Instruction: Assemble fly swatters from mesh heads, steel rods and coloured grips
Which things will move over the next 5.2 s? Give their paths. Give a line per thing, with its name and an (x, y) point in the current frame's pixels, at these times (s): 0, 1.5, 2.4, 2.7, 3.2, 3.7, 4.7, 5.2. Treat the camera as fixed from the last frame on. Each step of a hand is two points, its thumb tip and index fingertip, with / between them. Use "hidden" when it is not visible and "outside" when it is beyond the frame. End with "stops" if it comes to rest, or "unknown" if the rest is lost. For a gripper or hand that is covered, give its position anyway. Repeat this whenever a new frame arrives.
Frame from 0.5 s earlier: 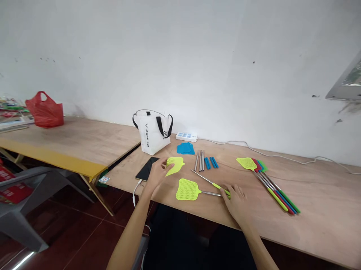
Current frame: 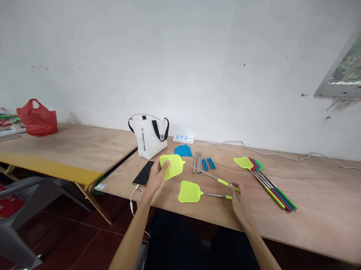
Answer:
lime green mesh head: (172, 166) (176, 172) (175, 170) (176, 171) (194, 180) (196, 186) (193, 180) (188, 179)
steel rod with lime grip: (218, 179) (219, 183) (219, 183) (221, 183) (235, 200) (242, 202) (226, 190) (221, 187)
left hand: (170, 162)/(170, 158) (175, 166)/(176, 162) (174, 163)/(172, 162) (177, 166)/(174, 165) (195, 174)/(192, 174) (200, 179)/(195, 181) (187, 175)/(183, 167) (182, 178)/(182, 171)
right hand: (232, 185)/(229, 186) (239, 187)/(237, 186) (236, 186)/(234, 191) (240, 186)/(237, 189) (222, 197)/(218, 194) (222, 197)/(215, 196) (231, 191)/(230, 192) (240, 188)/(241, 186)

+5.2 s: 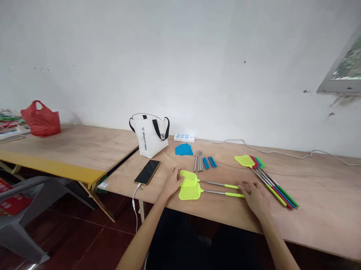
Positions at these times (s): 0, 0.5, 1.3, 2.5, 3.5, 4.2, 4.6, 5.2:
right hand: (240, 185)/(242, 184) (235, 186)/(235, 185) (225, 193)/(230, 194) (228, 192)/(227, 182) (224, 192)/(222, 187) (227, 190)/(226, 184) stops

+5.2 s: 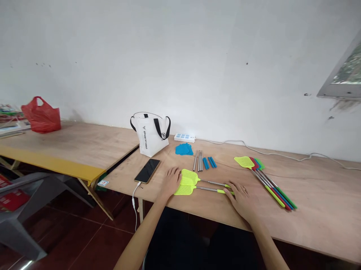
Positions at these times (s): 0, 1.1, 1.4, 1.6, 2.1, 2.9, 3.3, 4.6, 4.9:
lime green mesh head: (189, 176) (189, 176) (189, 176) (190, 177) (189, 176) (176, 178) (176, 173) (159, 169) (179, 177)
steel rod with lime grip: (221, 184) (221, 184) (221, 187) (221, 187) (223, 184) (223, 191) (224, 189) (235, 184) (220, 191)
left hand: (180, 174)/(182, 170) (180, 174)/(182, 171) (180, 175)/(182, 170) (181, 175)/(182, 170) (185, 169)/(185, 165) (205, 187)/(199, 189) (205, 183)/(200, 185) (189, 176)/(186, 179) (210, 189)/(202, 190)
right hand: (226, 190)/(225, 184) (225, 190)/(225, 184) (227, 190)/(226, 189) (228, 189)/(228, 191) (230, 188)/(230, 189) (221, 192)/(221, 195) (222, 190)/(221, 193) (260, 191)/(252, 191) (221, 193)/(217, 193)

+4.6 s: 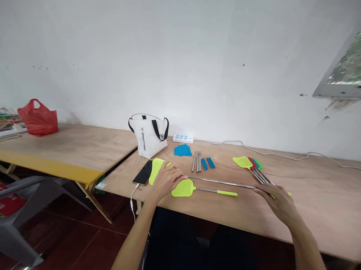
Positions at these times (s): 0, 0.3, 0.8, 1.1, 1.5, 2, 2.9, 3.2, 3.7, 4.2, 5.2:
lime green mesh head: (157, 171) (177, 179) (176, 178) (176, 178) (175, 178) (156, 171) (152, 170) (170, 177) (176, 181) (171, 178) (180, 183)
steel rod with lime grip: (234, 184) (219, 192) (218, 192) (219, 192) (219, 193) (227, 186) (233, 185) (220, 191) (217, 193) (221, 192) (219, 194)
left hand: (188, 177)/(184, 180) (208, 190)/(201, 191) (207, 192)/(200, 192) (207, 190)/(200, 192) (206, 190)/(199, 191) (188, 180)/(182, 182) (184, 177)/(180, 180) (203, 187)/(195, 190) (209, 193)/(200, 194) (201, 188)/(193, 190) (212, 196)/(203, 197)
right hand: (259, 191)/(250, 192) (220, 193)/(216, 194) (215, 194)/(213, 193) (217, 193)/(214, 193) (217, 194)/(215, 193) (243, 193)/(240, 192) (266, 195)/(262, 193) (228, 191)/(225, 193) (216, 194)/(213, 197) (227, 195)/(226, 197) (212, 194)/(210, 199)

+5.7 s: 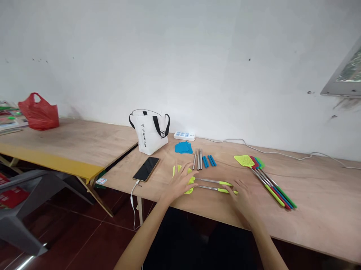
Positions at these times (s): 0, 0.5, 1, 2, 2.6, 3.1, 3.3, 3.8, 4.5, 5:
lime green fly swatter: (202, 187) (202, 187) (205, 190) (205, 188) (210, 177) (214, 179) (214, 180) (211, 189) (208, 191) (209, 181)
left hand: (199, 184)/(198, 177) (197, 187)/(196, 178) (194, 188)/(195, 185) (202, 187)/(199, 191) (186, 172)/(185, 174) (189, 173)/(186, 176) (187, 172)/(184, 177) (209, 189)/(203, 191) (207, 193)/(199, 193) (189, 177)/(182, 181)
right hand: (224, 187)/(223, 183) (227, 187)/(219, 186) (219, 191)/(216, 192) (216, 191)/(213, 190) (253, 189)/(247, 187) (259, 192)/(253, 189) (259, 191)/(255, 189) (221, 191)/(216, 188) (213, 195)/(214, 196) (242, 188)/(237, 188)

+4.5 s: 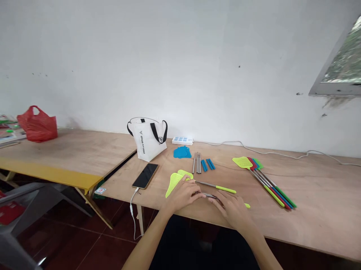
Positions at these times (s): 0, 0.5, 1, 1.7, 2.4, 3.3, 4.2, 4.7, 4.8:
lime green fly swatter: (205, 195) (208, 184) (210, 185) (210, 192) (205, 198) (216, 189) (210, 193) stops
left hand: (207, 197)/(198, 197) (188, 182)/(182, 186) (189, 183)/(181, 186) (204, 193)/(195, 195) (208, 201)/(197, 200) (192, 185)/(186, 187) (207, 192)/(202, 194) (208, 195)/(202, 195) (208, 195)/(202, 196)
right hand: (212, 199)/(214, 200) (241, 190)/(237, 191) (249, 191)/(246, 190) (230, 195)/(228, 197) (214, 199)/(211, 203) (248, 196)/(248, 197) (221, 195)/(219, 198) (215, 196)/(213, 198) (214, 197)/(213, 200)

